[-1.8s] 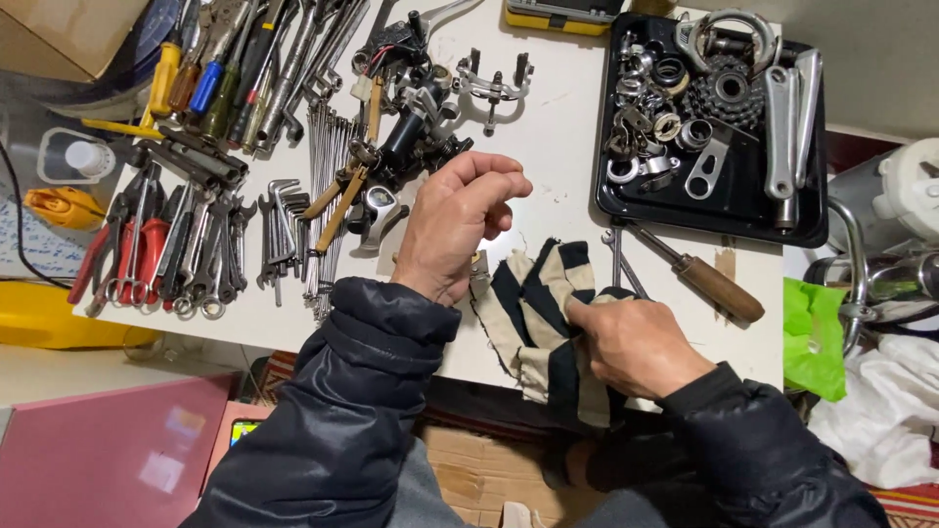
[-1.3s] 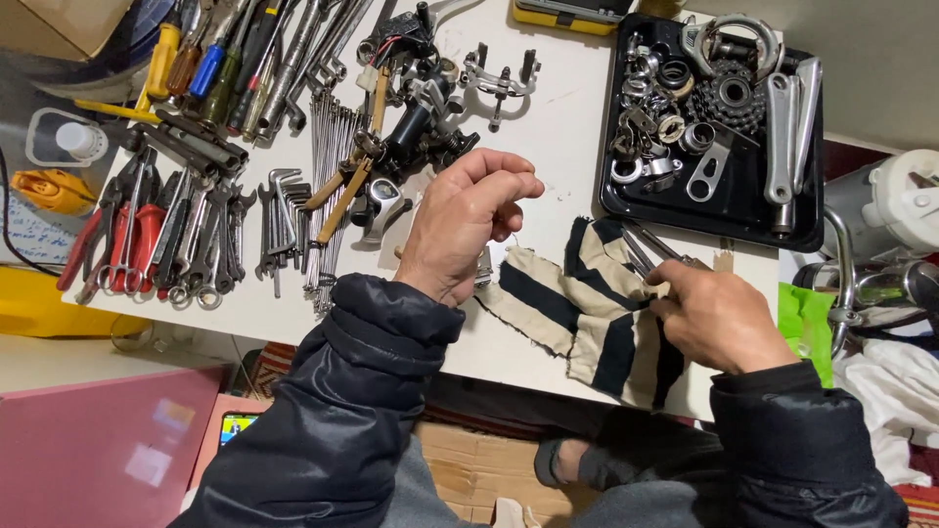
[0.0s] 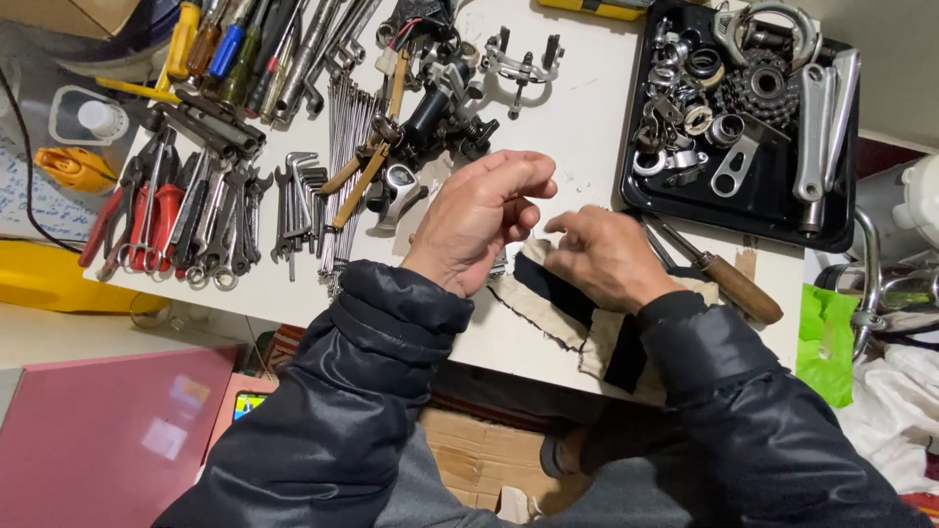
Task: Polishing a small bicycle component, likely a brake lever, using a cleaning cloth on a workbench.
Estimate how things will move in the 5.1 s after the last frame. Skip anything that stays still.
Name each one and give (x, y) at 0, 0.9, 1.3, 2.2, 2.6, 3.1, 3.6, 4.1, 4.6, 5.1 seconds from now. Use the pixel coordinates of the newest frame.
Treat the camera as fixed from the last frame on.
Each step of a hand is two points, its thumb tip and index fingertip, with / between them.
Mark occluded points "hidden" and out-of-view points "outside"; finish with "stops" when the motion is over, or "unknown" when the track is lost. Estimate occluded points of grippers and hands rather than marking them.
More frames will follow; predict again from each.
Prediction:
black and beige striped cloth: (584, 317) (642, 297) (641, 309) (648, 313) (641, 312) (649, 315) (643, 311) (634, 325) (631, 325) (638, 315)
left hand: (542, 172)/(552, 163) (612, 229)/(618, 239) (625, 260)/(630, 263) (637, 243)/(633, 255) (636, 243)/(632, 260) (634, 240)/(634, 253) (628, 236)/(627, 255) (638, 252)/(631, 253) (634, 259)/(629, 257) (622, 253)/(623, 261)
right hand: (549, 263)/(547, 236) (662, 266)/(675, 249) (643, 258)/(642, 251) (661, 250)/(664, 236) (662, 246)/(653, 237) (653, 255)/(664, 203) (666, 255)/(662, 246) (643, 265)/(643, 252) (631, 271)/(630, 263) (669, 244)/(666, 231)

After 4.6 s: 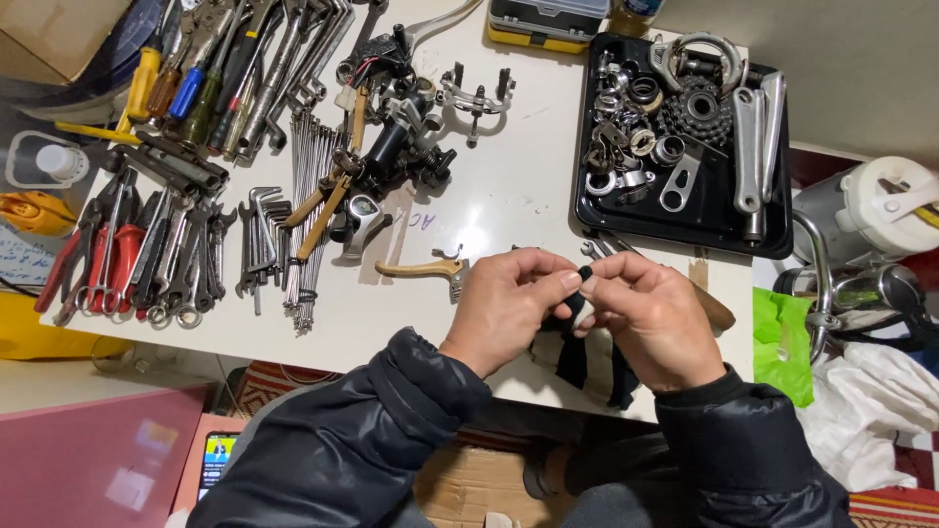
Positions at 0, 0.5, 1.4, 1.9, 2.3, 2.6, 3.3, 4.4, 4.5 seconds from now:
left hand: (578, 274)/(576, 272) (567, 268)/(571, 276) (569, 273)/(573, 283) (565, 255)/(572, 273) (568, 271)/(576, 283) (553, 273)/(563, 279) (564, 274)/(573, 283) (554, 259)/(567, 256) (556, 257)/(569, 256)
right hand: (577, 285)/(576, 278) (608, 258)/(604, 246) (584, 267)/(592, 250) (604, 258)/(609, 246) (598, 261)/(592, 251) (579, 269)/(574, 258) (592, 261)/(583, 254) (584, 260)/(589, 241) (583, 264)/(593, 237)

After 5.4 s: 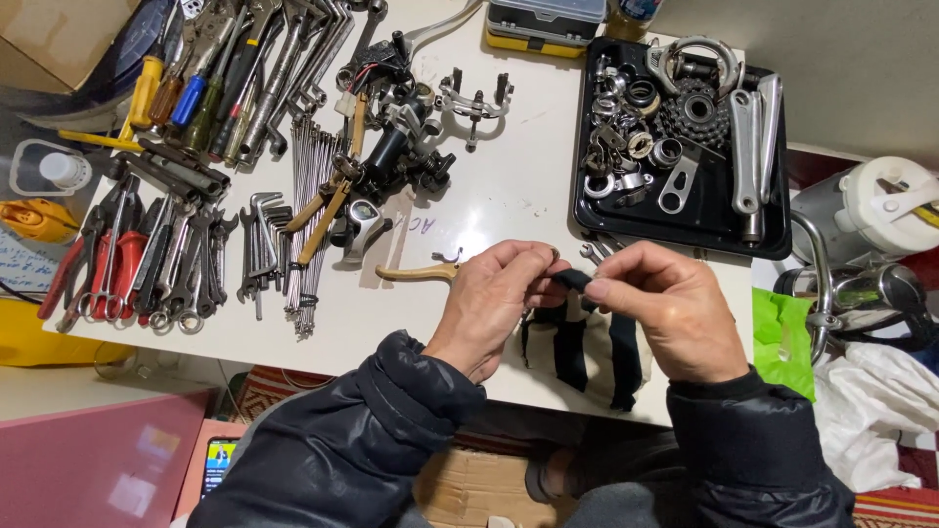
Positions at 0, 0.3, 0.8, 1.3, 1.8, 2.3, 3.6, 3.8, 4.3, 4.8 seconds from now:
left hand: (549, 258)/(561, 258) (546, 261)/(558, 261) (537, 261)/(549, 260) (544, 262)/(557, 262) (554, 274)/(565, 277) (559, 280)/(569, 287) (562, 275)/(570, 281) (564, 273)/(574, 279) (562, 275)/(572, 285) (564, 267)/(575, 281)
right hand: (590, 282)/(594, 269) (628, 255)/(626, 255) (645, 246)/(642, 250) (571, 282)/(569, 263) (572, 272)/(567, 256) (586, 267)/(579, 261) (597, 267)/(584, 263) (598, 256)/(585, 254) (591, 260)/(578, 263) (595, 266)/(583, 262)

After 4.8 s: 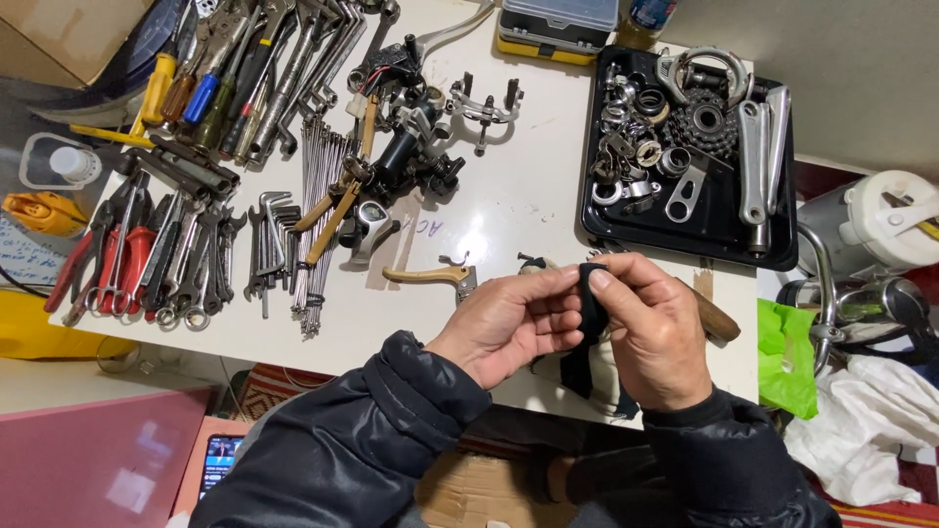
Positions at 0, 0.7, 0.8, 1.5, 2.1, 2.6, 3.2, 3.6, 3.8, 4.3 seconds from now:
right hand: (603, 272)/(592, 268) (576, 277)/(576, 263) (582, 278)/(578, 267) (595, 270)/(591, 259) (605, 269)/(594, 264) (601, 272)/(594, 262) (600, 270)/(587, 273) (601, 267)/(588, 266) (609, 264)/(599, 255) (604, 271)/(602, 259)

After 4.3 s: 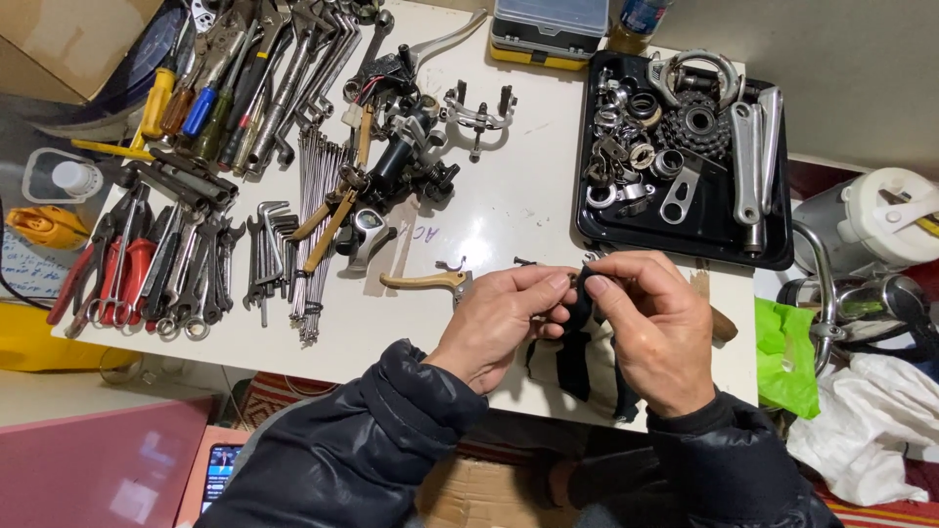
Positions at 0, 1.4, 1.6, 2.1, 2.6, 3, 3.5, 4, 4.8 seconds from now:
right hand: (596, 273)/(593, 261) (589, 282)/(587, 271) (590, 285)/(592, 272) (591, 287)/(579, 279) (604, 275)/(603, 264) (588, 285)/(593, 264) (593, 284)/(595, 268) (596, 283)/(596, 270) (589, 294)/(594, 275)

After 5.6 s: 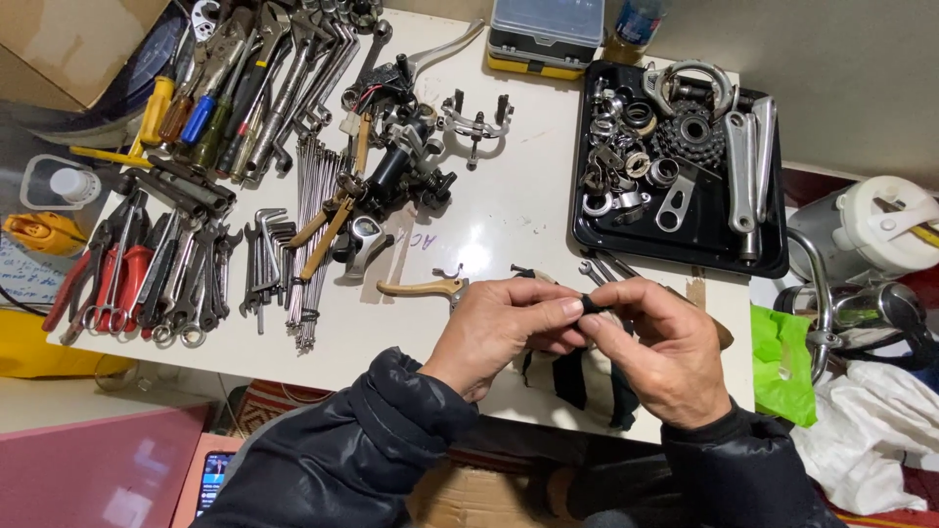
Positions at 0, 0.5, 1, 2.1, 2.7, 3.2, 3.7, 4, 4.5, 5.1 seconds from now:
black and beige striped cloth: (581, 362) (581, 360) (582, 357) (579, 357) (577, 359) (572, 357) (577, 354) (569, 351) stops
left hand: (582, 305)/(583, 299) (581, 309)/(583, 302) (584, 316)/(587, 320) (566, 315)/(568, 307) (567, 317)/(569, 316) (568, 314)/(568, 325) (566, 318)/(577, 318) (557, 317)/(565, 322) (566, 321)/(566, 318) (562, 318)/(560, 335)
right hand: (586, 318)/(590, 300) (592, 309)/(591, 304) (595, 320)/(592, 310) (584, 318)/(580, 310) (588, 314)/(578, 312) (579, 323)/(579, 321) (582, 326)/(575, 331) (578, 316)/(569, 314) (572, 322)/(567, 327) (577, 323)/(573, 326)

